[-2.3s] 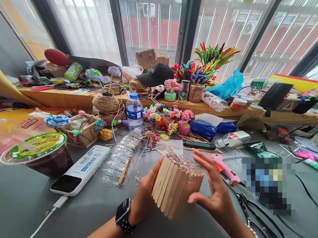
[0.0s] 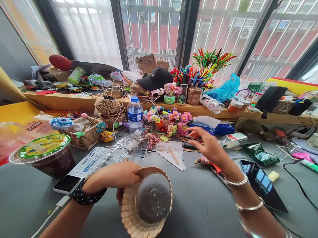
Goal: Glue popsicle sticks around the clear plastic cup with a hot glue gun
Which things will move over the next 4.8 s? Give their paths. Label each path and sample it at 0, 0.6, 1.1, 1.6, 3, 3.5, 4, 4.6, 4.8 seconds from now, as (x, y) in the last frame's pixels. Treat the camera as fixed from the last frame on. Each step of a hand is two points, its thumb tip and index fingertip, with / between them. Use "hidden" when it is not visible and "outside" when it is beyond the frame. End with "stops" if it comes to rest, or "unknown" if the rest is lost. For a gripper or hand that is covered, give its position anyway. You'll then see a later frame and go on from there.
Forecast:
clear plastic cup covered with popsicle sticks: (148, 202) (158, 188) (157, 189) (157, 188) (158, 175) (162, 169) (158, 178) (165, 176) (164, 173)
wooden popsicle stick: hidden hidden hidden hidden (182, 134) (183, 149) (190, 160) (185, 146) (188, 140)
left hand: (139, 179)/(138, 188) (152, 170)/(145, 174) (149, 166)/(146, 174) (151, 164)/(145, 172) (149, 152)/(148, 153) (164, 195)/(159, 190) (167, 182)/(154, 180) (166, 206)/(160, 203) (166, 200)/(158, 200)
right hand: (195, 139)/(192, 134) (192, 135)/(193, 136) (178, 138)/(178, 135) unknown

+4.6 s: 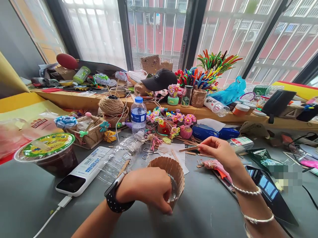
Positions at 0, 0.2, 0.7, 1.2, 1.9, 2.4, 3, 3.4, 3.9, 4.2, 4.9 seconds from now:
clear plastic cup covered with popsicle sticks: (169, 180) (168, 177) (167, 176) (167, 175) (165, 180) (160, 175) (165, 183) (164, 182) (164, 178) (163, 178) (164, 183)
wooden popsicle stick: (189, 149) (192, 143) hidden hidden hidden hidden hidden hidden hidden hidden hidden
wooden popsicle stick: hidden hidden hidden hidden (189, 133) (191, 162) (180, 184) (179, 183) (179, 181) (178, 180) (181, 188)
left hand: (170, 212)/(163, 209) (170, 206)/(161, 205) (167, 203)/(163, 205) (166, 204)/(161, 205) (171, 193)/(160, 195) (174, 162)/(160, 164) (179, 171)/(166, 172) (179, 170)/(167, 169) (178, 165)/(167, 165) (177, 167)/(167, 165) (179, 175)/(168, 170)
right hand: (199, 145)/(201, 147) (199, 141)/(201, 142) (176, 140)/(177, 136) (179, 140)/(180, 136) (189, 133)/(189, 132) (193, 144)/(190, 143) (176, 163)/(178, 159) (173, 162)/(175, 160) (173, 159)/(175, 158) (173, 161)/(175, 160) (179, 166)/(183, 167)

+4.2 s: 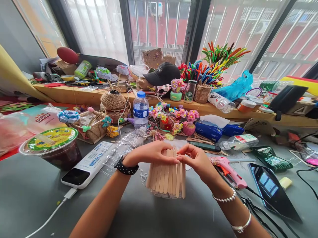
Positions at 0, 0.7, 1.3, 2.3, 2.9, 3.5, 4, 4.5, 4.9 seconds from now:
clear plastic cup covered with popsicle sticks: (166, 174) (167, 179) (166, 178) (171, 171) (170, 173) (172, 162) (171, 163) (173, 165) (174, 166)
wooden popsicle stick: (181, 176) (184, 183) (183, 184) (187, 177) (185, 179) (184, 168) (202, 149) (229, 202) (233, 197)
left hand: (180, 163)/(170, 161) (183, 171)/(171, 166) (181, 167)/(172, 165) (180, 174)/(177, 153) (175, 174)/(175, 162) (171, 169)/(172, 171) (163, 141)/(159, 146) (162, 151)/(156, 162) (163, 146)/(164, 151)
right hand: (176, 157)/(178, 156) (183, 162)/(186, 163) (180, 163)/(184, 163) (184, 159)/(186, 158) (186, 166)/(188, 165) (185, 163)/(188, 161) (212, 138)/(214, 139) (201, 172)/(181, 168) (203, 168)/(186, 153)

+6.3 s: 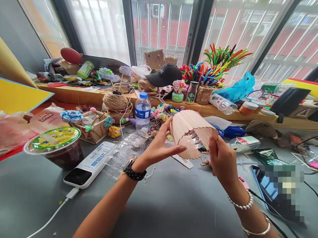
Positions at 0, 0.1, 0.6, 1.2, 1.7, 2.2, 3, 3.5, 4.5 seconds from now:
clear plastic cup covered with popsicle sticks: (193, 133) (193, 132) (192, 127) (192, 131) (198, 133) (198, 133) (194, 140) (191, 139) (190, 139)
wooden popsicle stick: (221, 173) (220, 172) (216, 166) (225, 170) (236, 175) (228, 170) (209, 156) (201, 150) (199, 148)
left hand: (185, 148)/(176, 116) (186, 151)/(175, 115) (188, 154)/(173, 114) (177, 130)/(180, 129) (179, 138)/(182, 139) (185, 147)/(178, 126) (181, 139)/(190, 139) (180, 141)/(183, 138) (178, 140)/(185, 140)
right hand: (211, 140)/(206, 134) (212, 140)/(206, 135) (210, 139)/(208, 130) (200, 151)/(196, 148) (219, 141)/(218, 140) (222, 135)/(218, 135) unknown

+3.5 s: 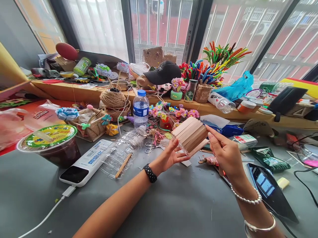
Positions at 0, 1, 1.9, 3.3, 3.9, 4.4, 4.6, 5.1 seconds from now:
clear plastic cup covered with popsicle sticks: (189, 137) (188, 137) (189, 142) (187, 139) (183, 135) (177, 132) (181, 135) (185, 139)
wooden popsicle stick: (198, 148) (197, 146) (193, 153) (235, 153) (244, 151) (232, 137) (201, 140) (191, 144)
left hand: (178, 139)/(181, 137) (176, 138)/(183, 139) (175, 137)/(178, 132) (178, 140)/(179, 132) (168, 133)/(183, 135) (164, 132)/(176, 130) (171, 135)/(179, 132) (177, 139)/(184, 137)
right hand: (210, 135)/(206, 126) (208, 137)/(203, 128) (207, 139)/(206, 145) (240, 127)/(234, 131) (242, 128)/(233, 127) (243, 132)/(237, 125) (214, 135)/(218, 129) (199, 140)/(206, 135)

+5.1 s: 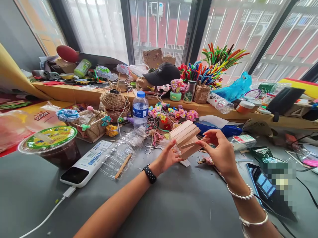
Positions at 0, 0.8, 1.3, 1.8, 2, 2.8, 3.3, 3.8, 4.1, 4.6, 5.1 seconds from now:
left hand: (176, 140)/(183, 138) (177, 141)/(183, 138) (178, 141)/(184, 137) (178, 143)/(183, 135) (183, 150)/(183, 134) (183, 151)/(188, 140) (184, 153)/(187, 139) stops
right hand: (198, 140)/(204, 135) (194, 140)/(200, 131) (192, 141)/(196, 147) (192, 141)/(196, 146) (192, 142)/(196, 147) (194, 141)/(197, 145) (194, 142)/(197, 145) (194, 142)/(198, 145) (193, 143)/(198, 147) (196, 143)/(199, 145) (199, 148)/(198, 147)

